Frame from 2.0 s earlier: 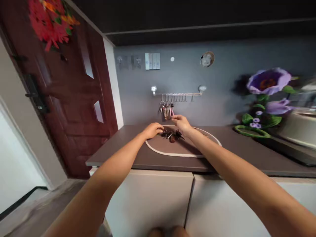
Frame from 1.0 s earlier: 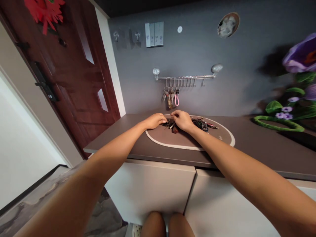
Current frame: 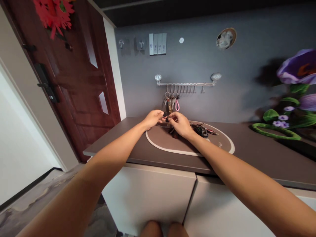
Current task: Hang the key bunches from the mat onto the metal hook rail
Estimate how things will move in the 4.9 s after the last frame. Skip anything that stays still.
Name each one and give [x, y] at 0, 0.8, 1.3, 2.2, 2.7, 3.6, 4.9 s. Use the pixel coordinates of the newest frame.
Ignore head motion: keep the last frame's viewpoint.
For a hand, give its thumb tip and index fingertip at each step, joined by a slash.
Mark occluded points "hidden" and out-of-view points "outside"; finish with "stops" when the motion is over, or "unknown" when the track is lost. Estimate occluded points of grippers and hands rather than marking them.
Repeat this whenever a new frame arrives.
small black-headed key bunch: [166, 118] [166, 118] [169, 118] [171, 119] [180, 109] [183, 97] [181, 98]
left hand: [165, 112]/[166, 117] [165, 113]/[166, 118] [168, 115]/[166, 120] [172, 120]/[170, 125] [168, 121]/[169, 124] [167, 121]/[168, 125] [165, 122]/[167, 122]
right hand: [170, 119]/[169, 117] [171, 118]/[170, 119] [173, 115]/[172, 117] [173, 114]/[174, 117] [181, 104]/[181, 107] [186, 91]/[187, 92] [183, 103]/[184, 100]

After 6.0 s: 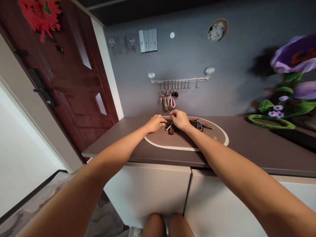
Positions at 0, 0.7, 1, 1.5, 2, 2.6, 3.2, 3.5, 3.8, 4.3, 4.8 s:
small silver key bunch: hidden hidden [166, 121] [165, 117] [165, 116] [169, 114] [178, 102] [180, 94] [179, 94] [179, 97] [178, 97]
left hand: [165, 124]/[167, 123] [167, 124]/[167, 125] [165, 121]/[167, 122] [164, 115]/[165, 116] [164, 114]/[164, 115] [165, 115]/[165, 115] [167, 122]/[168, 126] stops
right hand: [173, 116]/[169, 115] [173, 116]/[170, 115] [173, 117]/[170, 115] [167, 117]/[166, 114] [166, 115]/[167, 116] [172, 111]/[173, 112] [181, 95]/[180, 97] [183, 88]/[183, 89] [182, 89]/[182, 89] [182, 92]/[181, 92] [181, 96]/[180, 94]

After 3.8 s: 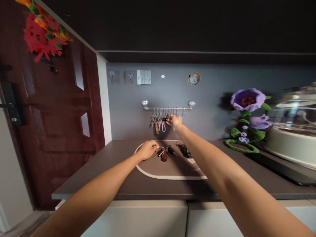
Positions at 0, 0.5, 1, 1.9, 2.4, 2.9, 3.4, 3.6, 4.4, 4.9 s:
bunch of long silver keys with black head: [161, 152] [161, 152] [161, 152] [161, 152] [161, 152] [158, 149] [158, 141] stops
left hand: [158, 147]/[159, 151] [158, 146]/[159, 151] [159, 148]/[159, 149] [164, 149]/[160, 152] [162, 148]/[158, 153] [160, 144]/[157, 150] [158, 136]/[157, 141] [157, 134]/[157, 138] [157, 134]/[159, 137] [158, 136]/[158, 140]
right hand: [171, 115]/[170, 116] [170, 118]/[170, 118] [169, 121]/[169, 120] [171, 140]/[169, 138] [170, 143]/[166, 142] [169, 143]/[165, 142] [168, 143]/[164, 141] [167, 141]/[164, 140] [163, 140]/[162, 140] [166, 138]/[165, 139]

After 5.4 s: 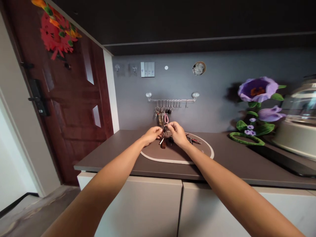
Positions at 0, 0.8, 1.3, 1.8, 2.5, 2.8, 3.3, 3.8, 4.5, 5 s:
bunch of long silver keys with black head: [163, 134] [173, 119] [176, 115] stops
key bunch with brown tag: [165, 143] [165, 143] [165, 143] [165, 143] [165, 143] [165, 143] [165, 143] [165, 143] [163, 140] [162, 135]
left hand: [164, 129]/[163, 133] [162, 131]/[164, 134] [163, 131]/[164, 135] [163, 132]/[165, 135] [163, 132]/[163, 137] [163, 132]/[163, 137] [163, 135]/[164, 136] [170, 141]/[165, 147] [163, 138]/[160, 142] [159, 128]/[160, 129]
right hand: [169, 125]/[168, 127] [176, 114]/[177, 116] [177, 109]/[178, 109] [176, 108]/[176, 107] [176, 111]/[177, 112] unknown

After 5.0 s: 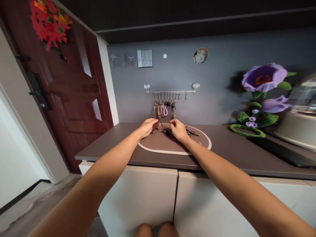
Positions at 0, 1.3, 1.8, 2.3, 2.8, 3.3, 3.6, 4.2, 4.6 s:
key bunch with brown tag: [160, 126] [158, 122] [160, 121] [167, 123] [170, 123] [179, 113] [177, 108] stops
left hand: [158, 120]/[159, 122] [155, 115]/[158, 115] [154, 116]/[156, 116] [165, 127]/[167, 124] [166, 127]/[168, 125] [166, 128]/[167, 130] stops
right hand: [172, 124]/[169, 122] [164, 124]/[163, 125] [168, 119]/[167, 121] [175, 114]/[174, 116] [175, 113]/[176, 115] [182, 103]/[182, 105] [180, 99]/[180, 100] [178, 100]/[178, 101] [179, 103]/[179, 104]

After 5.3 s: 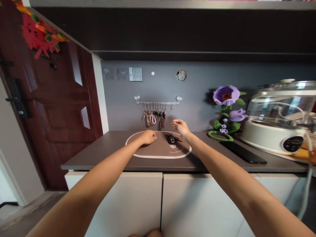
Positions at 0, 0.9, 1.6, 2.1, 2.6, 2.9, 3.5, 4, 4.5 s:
key bunch with black car fob: [171, 139] [171, 139] [173, 137] [167, 133] [166, 128] [166, 127] [166, 130] [170, 132] [173, 125]
left hand: [157, 139]/[156, 140] [177, 144]/[170, 140] [169, 137]/[164, 135] [160, 126]/[160, 128] [158, 123]/[159, 124] [158, 122]/[159, 124] [157, 125]/[159, 127] [162, 130]/[166, 133] [162, 130]/[163, 133]
right hand: [173, 123]/[173, 122] [180, 134]/[177, 132] [179, 133]/[176, 132] [177, 133]/[174, 132] [174, 131]/[173, 131] [173, 131]/[172, 131] [175, 128]/[174, 130] [178, 124]/[176, 125] [178, 114]/[177, 118]

